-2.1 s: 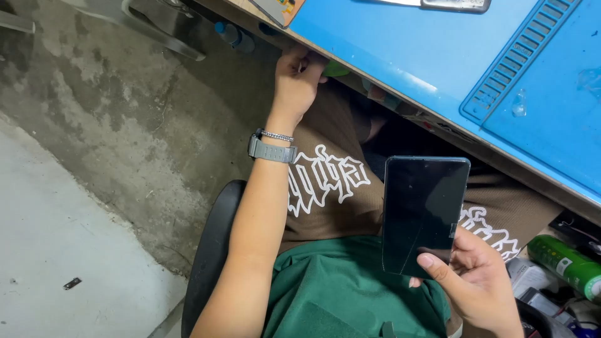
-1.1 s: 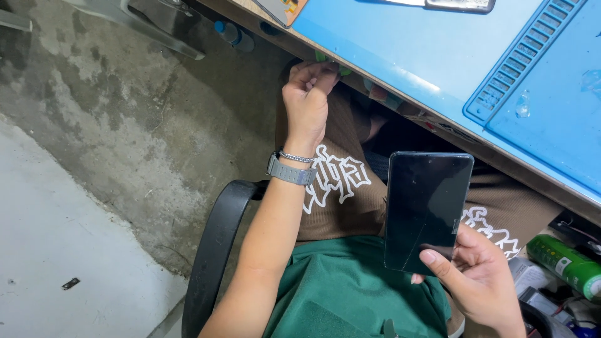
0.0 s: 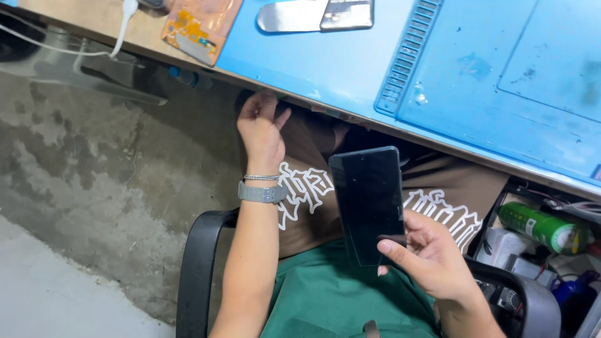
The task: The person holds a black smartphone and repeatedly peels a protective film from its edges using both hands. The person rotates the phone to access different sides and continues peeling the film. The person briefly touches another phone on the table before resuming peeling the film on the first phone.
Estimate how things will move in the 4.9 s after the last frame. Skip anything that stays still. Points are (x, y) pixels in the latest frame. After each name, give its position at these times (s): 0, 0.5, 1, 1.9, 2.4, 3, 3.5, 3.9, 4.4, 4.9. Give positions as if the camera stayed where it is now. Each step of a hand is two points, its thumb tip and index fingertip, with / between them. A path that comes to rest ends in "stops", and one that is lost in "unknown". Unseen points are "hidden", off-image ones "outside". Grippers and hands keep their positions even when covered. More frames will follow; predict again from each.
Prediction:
black smartphone: (370, 206) (365, 226) (376, 238) (368, 220) (356, 204) (357, 206) (357, 206) (358, 209) (361, 210) (363, 219)
left hand: (270, 96)/(269, 94) (328, 218)/(343, 168) (369, 254)/(380, 229) (372, 240)/(369, 217) (363, 220)/(360, 193) (369, 220)/(360, 196) (371, 221)/(359, 197) (379, 226)/(364, 208) (378, 225)/(372, 206) (380, 234)/(374, 217)
right hand: (381, 245)/(370, 223) (392, 255)/(372, 239) (385, 212)/(383, 167) (394, 188)/(391, 193) (385, 225)/(383, 228) (377, 230)/(376, 230) (375, 231)/(374, 233) (378, 233)/(383, 238) (383, 233)/(390, 239) (392, 242)/(394, 249)

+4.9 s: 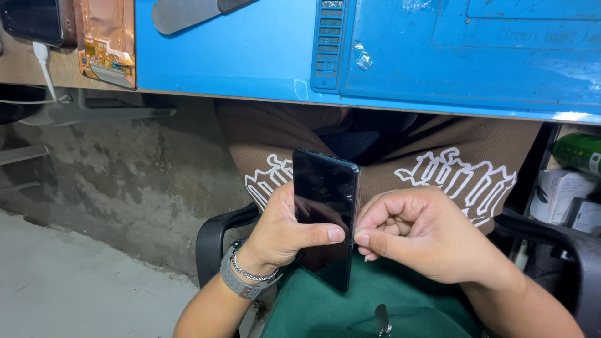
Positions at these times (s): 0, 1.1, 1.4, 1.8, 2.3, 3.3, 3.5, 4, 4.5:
black smartphone: (325, 218) (287, 289) (292, 306) (293, 315) (293, 321) (272, 270) (290, 249) (307, 201) (311, 202)
left hand: (343, 232)/(339, 212) (313, 294)/(292, 272) (290, 307)/(294, 301) (303, 327)/(311, 321) (305, 326)/(315, 321) (291, 298)/(285, 262) (289, 259)/(287, 233) (249, 192)/(296, 163) (245, 181)/(271, 172)
right hand: (359, 239)/(364, 246) (335, 276)/(342, 269) (341, 291)/(347, 290) (343, 311)/(342, 309) (346, 321)/(341, 311) (307, 287)/(318, 272) (309, 274)/(327, 254) (334, 243)/(331, 217) (338, 243)/(337, 216)

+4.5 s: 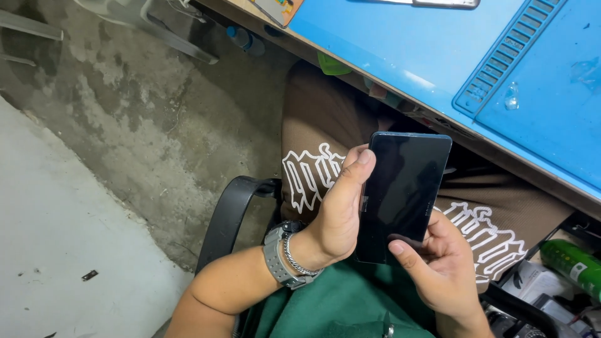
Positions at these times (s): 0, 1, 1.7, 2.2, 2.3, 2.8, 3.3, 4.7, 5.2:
black smartphone: (400, 197) outside outside outside outside (569, 178) (572, 173) (551, 166) (540, 181)
left hand: (367, 153)/(390, 155) (551, 177)/(547, 181) (579, 182)/outside (335, 101)/(341, 107) (331, 86)/(332, 76) (327, 59)/(333, 48) (334, 67)/(339, 61) (335, 76)/(338, 73) (337, 73)/(335, 70)
right hand: (395, 245)/(401, 221) (564, 217)/(590, 181) (598, 213)/outside (575, 209)/(600, 170) (565, 210)/(584, 171) (531, 230)/(562, 194) (535, 224)/(559, 191) (514, 216)/(539, 184) (513, 221)/(521, 198)

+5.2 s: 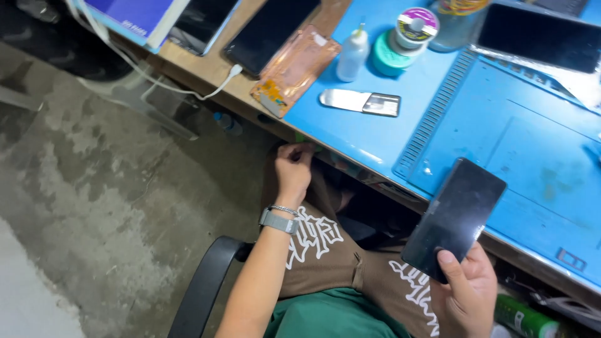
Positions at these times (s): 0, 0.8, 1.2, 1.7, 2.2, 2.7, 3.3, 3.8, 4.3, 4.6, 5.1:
black smartphone: (454, 221) (352, 260) (356, 279) (362, 272) (353, 270) (353, 268) (354, 268) (353, 278) (354, 277) (356, 279) (357, 283)
left hand: (310, 149)/(308, 147) (370, 231)/(373, 211) (367, 258)/(371, 230) (378, 258)/(377, 228) (374, 256)/(360, 257) (375, 258)/(361, 252) (377, 256)/(364, 252) (372, 260)/(359, 253) (373, 268)/(360, 254) (374, 263)/(367, 257) (372, 269)/(366, 262)
right hand: (443, 251)/(446, 235) (354, 296)/(355, 279) (378, 244)/(363, 231) (378, 235)/(377, 237) (389, 259)/(390, 268) (388, 259)/(387, 265) (390, 261)/(388, 267) (386, 262)/(387, 267) (387, 263)/(388, 269) (388, 264)/(389, 271) (393, 266)/(396, 275)

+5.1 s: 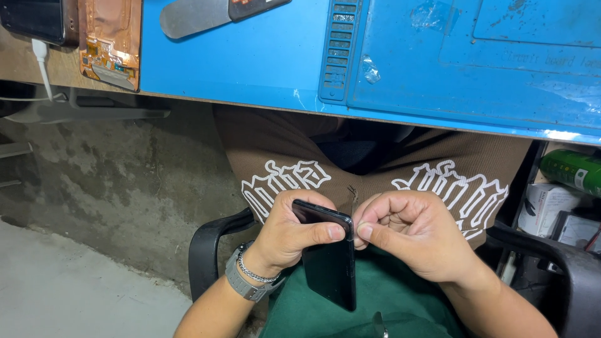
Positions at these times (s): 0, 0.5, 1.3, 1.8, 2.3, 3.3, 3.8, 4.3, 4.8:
black smartphone: (328, 254) (328, 260) (328, 251) (303, 257) (308, 284) (310, 230) (375, 151) (406, 61) (401, 64)
left hand: (342, 231)/(336, 222) (340, 233)/(339, 222) (329, 213)/(327, 206) (329, 264)/(317, 245) (334, 295)/(319, 271) (329, 237)/(317, 223) (274, 124)/(299, 77) (208, 84)/(211, 69) (210, 88)/(210, 82)
right hand: (360, 227)/(367, 237) (355, 230)/(356, 235) (341, 210)/(337, 207) (347, 259)/(343, 253) (350, 287)/(348, 271) (343, 243)/(345, 246) (389, 184)/(385, 141) (422, 91)/(417, 35) (420, 98)/(414, 39)

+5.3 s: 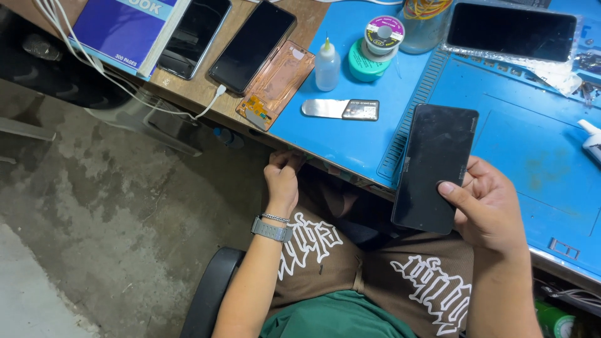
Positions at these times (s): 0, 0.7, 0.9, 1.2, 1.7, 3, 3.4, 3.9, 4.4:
black smartphone: (435, 169) (432, 170) (431, 172) (432, 173) (436, 173) (382, 271) (394, 274) (402, 252) (431, 248)
left hand: (299, 153)/(301, 154) (299, 156)/(301, 154) (297, 159)/(296, 158) (300, 158)/(300, 157) (296, 156)/(295, 155) (348, 249)/(357, 211) (369, 315)/(395, 290) (395, 295)/(391, 286) (415, 291)/(424, 258)
right hand: (444, 186)/(443, 161) (442, 185)/(441, 163) (441, 184)/(442, 165) (440, 184)/(443, 168) (443, 186)/(443, 166) (416, 280)/(401, 233) (466, 216)/(440, 190) (432, 239)/(428, 234) (468, 242)/(459, 233)

